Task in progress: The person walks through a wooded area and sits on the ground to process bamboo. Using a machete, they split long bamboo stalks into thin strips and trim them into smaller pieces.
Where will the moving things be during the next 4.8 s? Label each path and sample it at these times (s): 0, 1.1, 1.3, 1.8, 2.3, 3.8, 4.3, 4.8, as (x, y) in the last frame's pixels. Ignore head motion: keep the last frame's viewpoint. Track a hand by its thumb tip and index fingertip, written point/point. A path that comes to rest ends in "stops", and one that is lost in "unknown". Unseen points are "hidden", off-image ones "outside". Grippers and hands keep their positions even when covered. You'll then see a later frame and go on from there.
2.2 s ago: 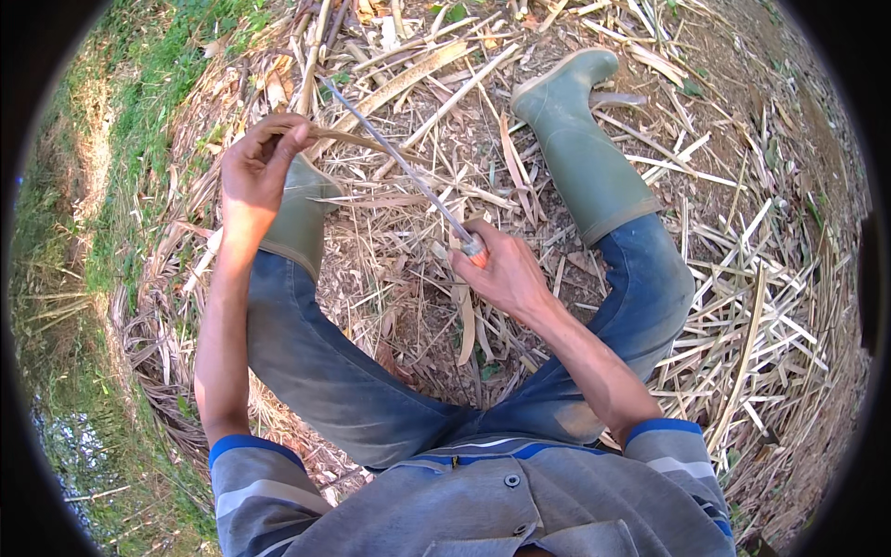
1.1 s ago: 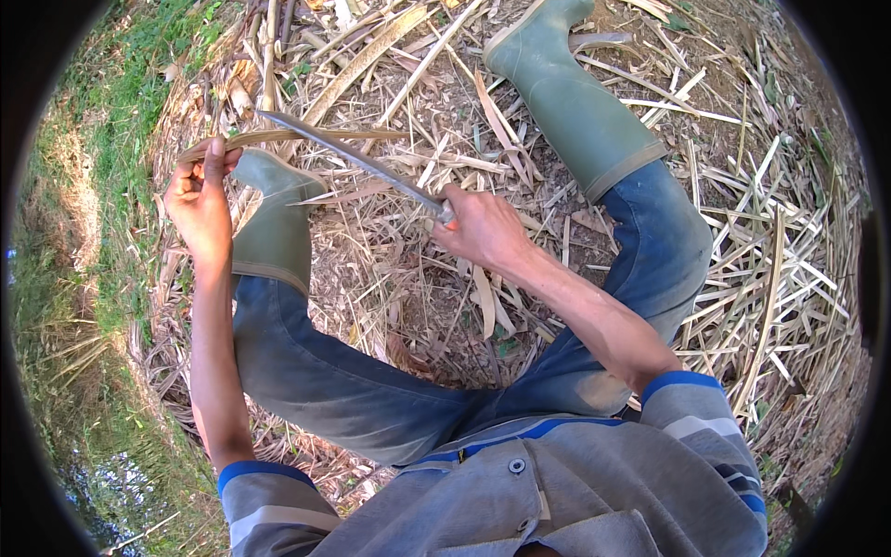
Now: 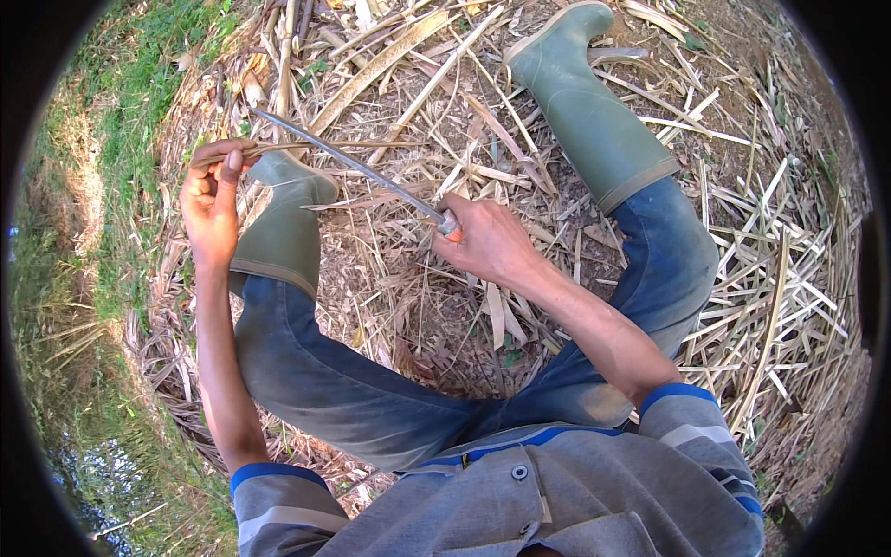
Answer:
machete with orange handle: (406, 196) (413, 189) (418, 189) (419, 202) (476, 189) (430, 211) (456, 190) (470, 178)
thin tan bamboo strip: (309, 145) (306, 157) (310, 155) (303, 160) (301, 155) (366, 216) (363, 200) (365, 206)
left hand: (233, 153)/(239, 144) (240, 163)/(242, 144) (241, 155)/(242, 141) (229, 163)/(230, 150) (202, 165)/(203, 153) (336, 268)/(357, 253) (337, 263)/(353, 247) (328, 243)/(344, 233)
right hand: (447, 237)/(454, 225) (447, 237)/(455, 225) (446, 230)/(451, 219) (462, 243)/(468, 232) (498, 227)/(510, 222) (473, 245)/(475, 230) (495, 226)/(495, 210) (502, 216)/(509, 205)

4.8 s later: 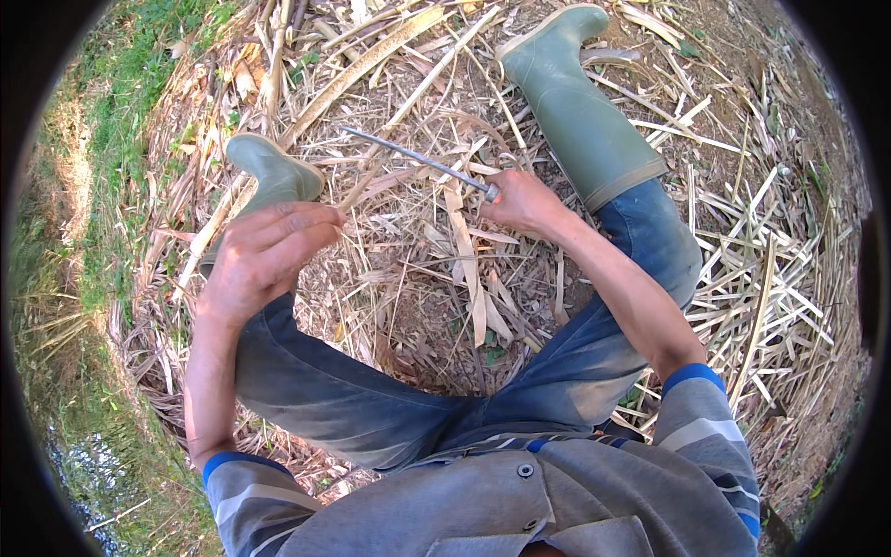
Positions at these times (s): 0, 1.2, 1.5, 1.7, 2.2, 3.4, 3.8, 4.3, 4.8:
machete with orange handle: (457, 174) (448, 187) (412, 206) (429, 198) (448, 195) (455, 198) (481, 152) (528, 107) (598, 10)
thin tan bamboo strip: (351, 198) (275, 160) (280, 159) (284, 159) (283, 163) (238, 163) (284, 115) (420, 131) (417, 123)
left hand: (312, 234)/(328, 224) (206, 172)/(202, 164) (210, 170)/(203, 171) (204, 169)/(199, 168) (203, 168)/(196, 162) (150, 177)/(145, 165) (145, 197)/(142, 187) (250, 140)/(255, 134) (209, 134)/(203, 122)
right hand: (487, 213)/(495, 202) (474, 232)/(486, 224) (448, 246)/(455, 232) (457, 237)/(466, 227) (478, 232)/(489, 225) (485, 232)/(495, 222) (458, 192)/(464, 185) (486, 156)/(488, 115) (525, 10)/(537, 10)

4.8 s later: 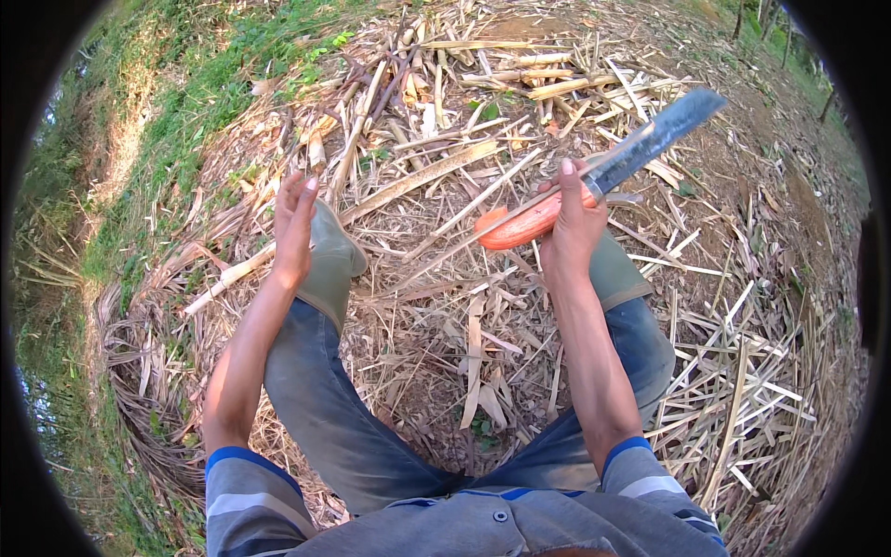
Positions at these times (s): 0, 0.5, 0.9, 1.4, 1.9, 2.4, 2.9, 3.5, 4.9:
machete with orange handle: (610, 170) (449, 204) (424, 205) (498, 252) (436, 285) (448, 298) (442, 296) (459, 302) (434, 278)
thin tan bamboo strip: (480, 234) (446, 266) (427, 269) (337, 205) (355, 213) (344, 230) (334, 226) (329, 230) (395, 225)
left hand: (317, 183)/(308, 171) (421, 203)/(418, 185) (394, 193)/(395, 193) (285, 179)/(291, 172) (319, 191)/(321, 185) (281, 210)/(286, 205) (288, 204)/(290, 203) (278, 207)/(279, 204) (325, 195)/(328, 193)
right hand: (565, 168)/(572, 166) (425, 253)/(443, 236) (419, 258)/(436, 236) (491, 284)/(508, 270) (452, 328)/(456, 314) (453, 331)/(454, 323) (464, 334)/(467, 325) (464, 331)/(469, 315) (450, 322)/(452, 300)

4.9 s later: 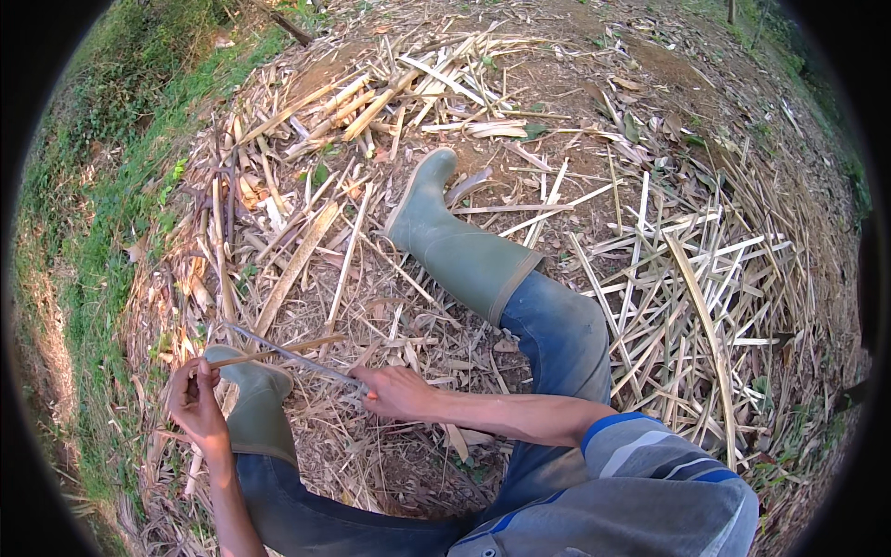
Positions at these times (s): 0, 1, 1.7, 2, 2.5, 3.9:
machete with orange handle: (331, 373) (386, 358) (338, 380) (352, 378) (379, 373) (376, 371)
thin tan bamboo strip: (267, 354) (254, 362) (259, 368) (254, 365) (248, 361) (252, 356)
left hand: (199, 365)/(202, 359) (192, 377)/(192, 367) (204, 389)/(201, 374) (195, 379)/(192, 369) (195, 367)/(193, 358) (188, 370)/(188, 359)
right hand: (368, 402)/(359, 382) (410, 380)/(409, 364) (382, 406)/(369, 381) (397, 399)/(388, 380) (417, 394)/(418, 382) (401, 397)/(402, 387)

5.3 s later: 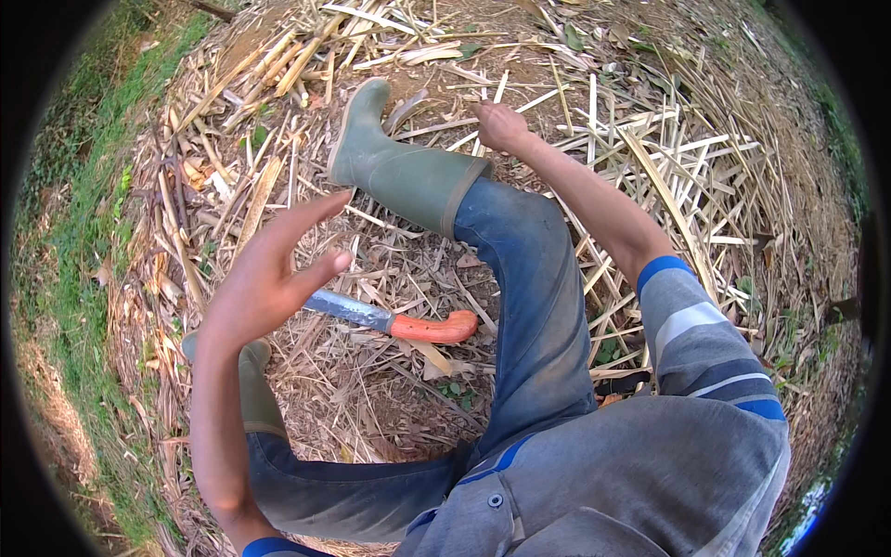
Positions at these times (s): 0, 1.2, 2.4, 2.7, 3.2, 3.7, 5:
small bunch of pale bamboo strips: (483, 120) (493, 124) (635, 107) (676, 126) (672, 148) (654, 133) hidden
narrow pale bamboo sliver: (369, 219) (369, 219) (369, 219) (369, 219) (369, 219) (369, 219) (340, 218)
left hand: (348, 263)/(341, 199) (243, 393)/(231, 357) (255, 383)/(247, 347) (255, 379)/(248, 344) (253, 376)/(248, 342) (254, 366)/(250, 334) (247, 359)/(241, 330)
right hand: (490, 128)/(476, 110) (493, 132)/(492, 121) (685, 168)/(689, 170) (710, 160)/(705, 176) (695, 183)/(685, 172) (686, 174)/(676, 175) (353, 233)/(352, 226)

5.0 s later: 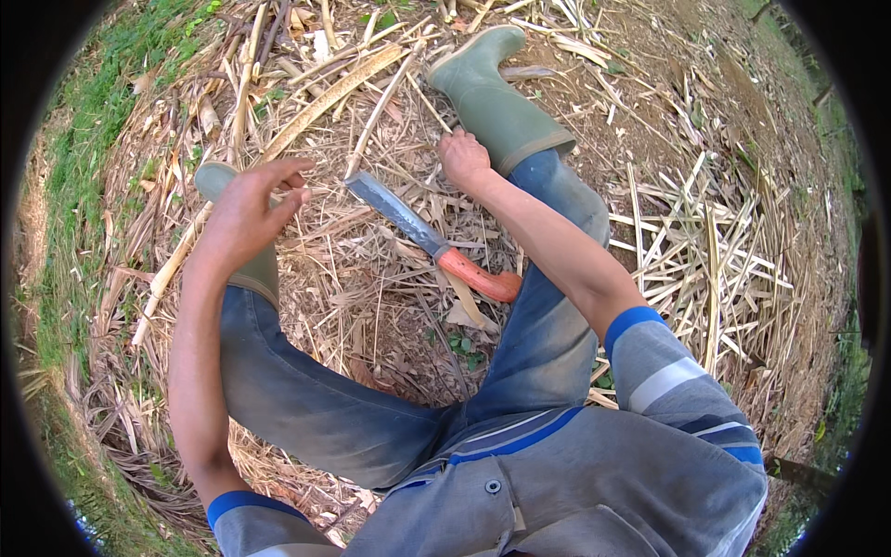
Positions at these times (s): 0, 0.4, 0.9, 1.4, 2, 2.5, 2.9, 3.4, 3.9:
machete with orange handle: (429, 241) (429, 241) (429, 241) (433, 240) (446, 185) (441, 201) (438, 199) (427, 200) (423, 204)
narrow pale bamboo sliver: (448, 130) (423, 140) hidden hidden hidden hidden hidden hidden hidden
long wide bamboo slat: (302, 121) (302, 121) (302, 121) (302, 121) (302, 121) (307, 135) (200, 89) (54, 155) (144, 99)
left hand: (297, 200)/(308, 167) (318, 215)/(323, 181) (301, 242)/(312, 205) (294, 239)/(301, 203) (278, 141)/(274, 125) (316, 136)/(303, 121) (209, 100)/(192, 97) unknown
right hand: (449, 150)/(449, 144) (422, 146)/(428, 153) (678, 185)/(671, 181) (461, 268)/(478, 258) (441, 228)/(453, 229) (438, 246)/(450, 247) (438, 243)/(448, 245) (433, 247)/(443, 247) (428, 251)/(438, 248)

